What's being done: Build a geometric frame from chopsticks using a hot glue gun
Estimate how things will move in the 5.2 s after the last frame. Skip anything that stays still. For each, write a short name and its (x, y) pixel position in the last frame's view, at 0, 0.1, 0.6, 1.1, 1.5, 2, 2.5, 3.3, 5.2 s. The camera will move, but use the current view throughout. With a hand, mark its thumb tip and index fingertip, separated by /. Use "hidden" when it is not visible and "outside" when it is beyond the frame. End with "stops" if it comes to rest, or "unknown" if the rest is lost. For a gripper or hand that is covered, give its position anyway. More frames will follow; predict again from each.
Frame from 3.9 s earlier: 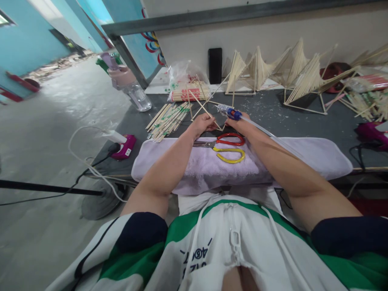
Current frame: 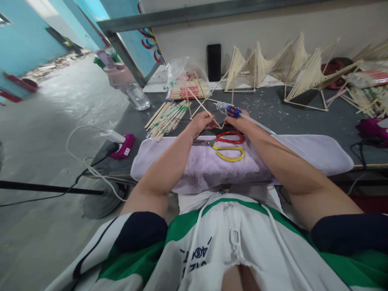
blue hot glue gun: (232, 111) (232, 111) (232, 111) (231, 111) (232, 111) (244, 100) (258, 88) (244, 91) (254, 112)
left hand: (215, 116)/(214, 120) (215, 116)/(214, 120) (215, 116)/(214, 120) (215, 116)/(214, 120) (215, 116)/(214, 120) (215, 118)/(214, 121) (208, 122)/(205, 120) (192, 112)/(190, 114) (165, 103)/(159, 101)

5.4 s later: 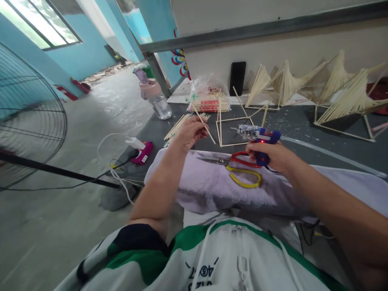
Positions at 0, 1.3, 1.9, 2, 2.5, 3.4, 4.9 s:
blue hot glue gun: (261, 138) (252, 143) (251, 145) (251, 144) (252, 143) (253, 143) (295, 118)
single wooden chopstick: (204, 124) (203, 126) (204, 126) (204, 127) (204, 127) (204, 128) (227, 110)
left hand: (206, 125)/(203, 122) (209, 127)/(208, 129) (214, 129)/(209, 129) (214, 130)/(209, 129) (212, 132)/(209, 129) (213, 131)/(208, 130) (222, 127)/(226, 119)
right hand: (247, 146)/(249, 149) (243, 152)/(248, 153) (242, 153)/(249, 153) (243, 152)/(250, 153) (247, 152)/(255, 154) (249, 152)/(257, 153) (282, 126)/(286, 130)

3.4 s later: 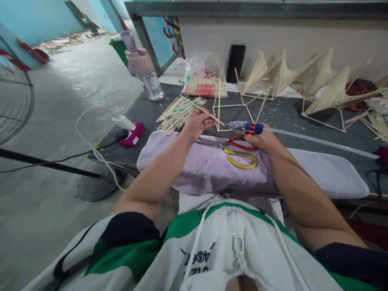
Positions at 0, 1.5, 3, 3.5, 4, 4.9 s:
blue hot glue gun: (250, 128) (288, 107) (285, 107) (268, 121) (263, 122) (254, 123)
single wooden chopstick: (203, 110) (226, 94) (232, 101) (235, 102) (237, 105) (232, 104)
left hand: (212, 114)/(207, 113) (220, 111)/(224, 103) (222, 117)/(225, 112) (228, 123)/(229, 119) (227, 122)/(226, 123) (224, 122)/(226, 123)
right hand: (245, 137)/(253, 137) (276, 114)/(279, 117) (271, 116)/(272, 115) (256, 126)/(255, 121) unknown

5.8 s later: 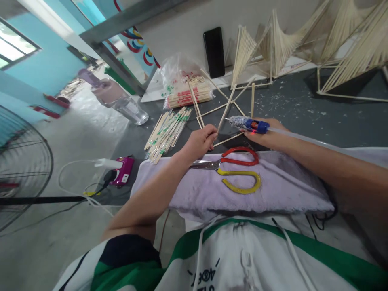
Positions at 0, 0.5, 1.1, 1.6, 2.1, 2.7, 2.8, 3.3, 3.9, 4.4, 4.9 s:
blue hot glue gun: (252, 125) (259, 126) (276, 109) stops
right hand: (246, 134)/(243, 130) (251, 138)/(250, 132) (262, 116)/(261, 115) (257, 119)/(257, 119) stops

